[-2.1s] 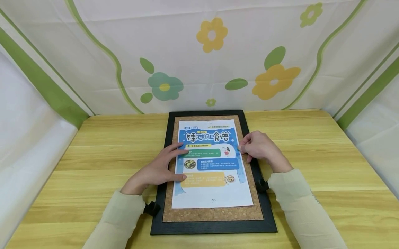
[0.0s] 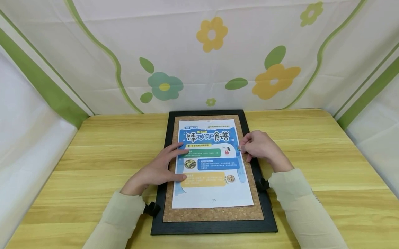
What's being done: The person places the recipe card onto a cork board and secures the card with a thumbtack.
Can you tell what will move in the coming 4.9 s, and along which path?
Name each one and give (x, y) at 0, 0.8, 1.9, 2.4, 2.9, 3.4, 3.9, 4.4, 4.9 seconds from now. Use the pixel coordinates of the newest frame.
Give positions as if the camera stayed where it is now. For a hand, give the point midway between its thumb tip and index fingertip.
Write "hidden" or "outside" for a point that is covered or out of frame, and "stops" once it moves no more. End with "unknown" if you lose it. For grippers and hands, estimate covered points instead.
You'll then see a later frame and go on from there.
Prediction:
right hand: (241, 149) (243, 149) (242, 148) (242, 149) (242, 149) (241, 148) (254, 147) (279, 157) (273, 158)

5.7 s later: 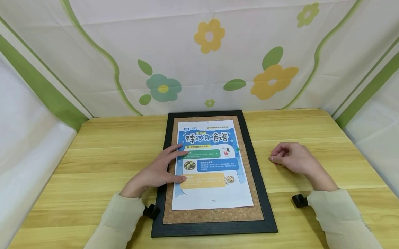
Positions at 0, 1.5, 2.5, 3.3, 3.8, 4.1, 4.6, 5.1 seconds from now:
yellow thumbtack: (270, 159) (239, 162) (212, 173) (211, 192) (213, 199) (212, 200) stops
right hand: (272, 159) (241, 162) (212, 172) (211, 192) (214, 200) (212, 201) stops

